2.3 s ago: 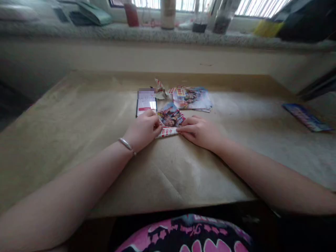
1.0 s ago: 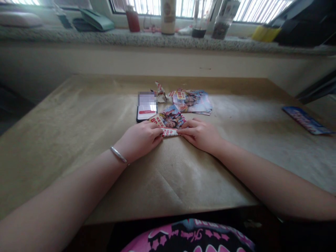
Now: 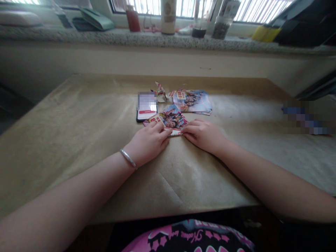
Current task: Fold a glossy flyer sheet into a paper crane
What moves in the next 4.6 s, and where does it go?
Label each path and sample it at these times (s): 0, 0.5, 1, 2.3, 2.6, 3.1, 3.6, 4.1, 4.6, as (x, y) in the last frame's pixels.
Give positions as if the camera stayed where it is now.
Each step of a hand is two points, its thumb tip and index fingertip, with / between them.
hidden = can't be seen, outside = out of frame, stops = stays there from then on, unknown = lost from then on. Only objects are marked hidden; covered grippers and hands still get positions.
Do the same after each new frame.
left hand: (168, 139)/(171, 132) (170, 138)/(172, 132) (172, 142)/(176, 131) (174, 147)/(176, 132) stops
right hand: (184, 134)/(182, 134) (185, 134)/(182, 134) (188, 133)/(184, 134) (192, 135)/(186, 136) (195, 134)/(190, 136) (203, 132)/(196, 136) (206, 132)/(199, 136) (197, 135)/(188, 137) (193, 136)/(181, 137)

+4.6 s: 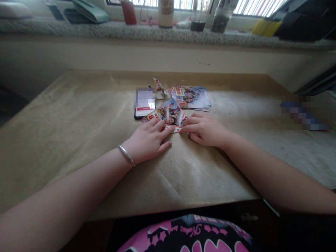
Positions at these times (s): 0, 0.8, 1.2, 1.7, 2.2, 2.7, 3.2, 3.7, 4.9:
left hand: (172, 143)/(174, 128) (171, 146)/(176, 131) (170, 146)/(175, 131) (164, 142)/(171, 133) (163, 141)/(170, 135) (159, 139)/(160, 140) (157, 139)/(156, 141) (153, 137)/(153, 141) (157, 139)/(159, 140)

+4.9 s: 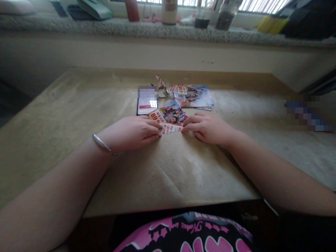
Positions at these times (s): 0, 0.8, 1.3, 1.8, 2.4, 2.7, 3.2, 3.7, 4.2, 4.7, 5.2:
folded glossy flyer sheet: (171, 118) (171, 119) (172, 118) (182, 120) (185, 126) (187, 132) (187, 120) (187, 118) (182, 113) (182, 114) (182, 117)
left hand: (159, 137)/(161, 138) (154, 137)/(153, 141) (156, 135)/(155, 137) (163, 137)/(169, 137) (164, 138)/(169, 139) (165, 141)/(173, 136) (165, 138)/(174, 127) (166, 139)/(175, 128) (165, 139)/(173, 124) stops
right hand: (194, 130)/(182, 133) (205, 126)/(196, 132) (205, 125)/(200, 132) (201, 117)/(192, 114) (194, 118)/(189, 109) (195, 119)/(193, 114) (203, 110)/(197, 110) (204, 109)/(198, 110) (192, 122)/(189, 114) (192, 128)/(185, 119) (190, 127)/(187, 130)

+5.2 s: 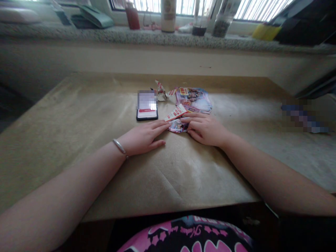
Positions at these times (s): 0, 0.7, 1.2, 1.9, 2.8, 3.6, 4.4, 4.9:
folded glossy flyer sheet: (181, 120) (187, 122) (188, 122) (189, 123) (184, 123) (183, 125) (182, 126) (180, 127)
left hand: (165, 142)/(171, 125) (167, 146)/(176, 130) (168, 147)/(176, 131) (170, 146)/(177, 132) (170, 150)/(179, 135) (170, 147)/(176, 136) stops
right hand: (189, 131)/(186, 133) (194, 122)/(195, 123) (194, 124)/(199, 124) (197, 121)/(200, 126) (181, 129)/(184, 130) (181, 129)/(185, 130) (180, 129)/(184, 130) (178, 129)/(184, 130)

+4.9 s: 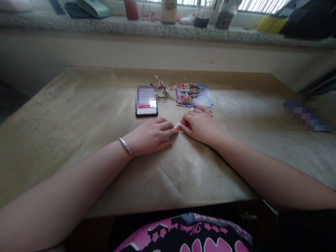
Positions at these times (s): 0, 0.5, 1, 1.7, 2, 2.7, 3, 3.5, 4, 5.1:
folded glossy flyer sheet: (182, 123) (182, 124) (182, 124) (182, 125) (181, 124) (182, 122) (183, 121) (183, 119) (184, 117) (185, 120)
left hand: (172, 143)/(179, 131) (170, 141)/(176, 134) (170, 140)/(174, 136) (166, 138)/(170, 138) (165, 136)/(169, 133) (168, 139)/(173, 134) stops
right hand: (179, 126)/(185, 126) (179, 125)/(186, 127) (180, 126)/(186, 127) (180, 126)/(186, 128) (180, 126)/(186, 128) (180, 127)/(182, 126) (182, 127)/(183, 127) (179, 133)/(177, 132) (180, 134)/(175, 133) (193, 133)/(186, 134)

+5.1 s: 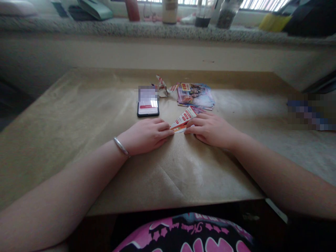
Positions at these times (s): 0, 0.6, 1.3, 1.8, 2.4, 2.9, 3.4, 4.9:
folded glossy flyer sheet: (185, 120) (187, 120) (188, 121) (189, 122) (189, 122) (190, 122) (190, 122) (179, 125)
left hand: (168, 139)/(174, 134) (164, 137)/(169, 135) (161, 136)/(167, 137) (160, 136)/(165, 138) (158, 136)/(164, 138) (159, 135)/(165, 139) (158, 135)/(164, 138) (166, 143)/(174, 133)
right hand: (193, 133)/(186, 134) (200, 133)/(190, 133) (204, 134)/(193, 134) (210, 134)/(199, 135) (215, 132)/(203, 135) (216, 132)/(206, 135) (217, 131)/(209, 135) (190, 126)/(187, 127)

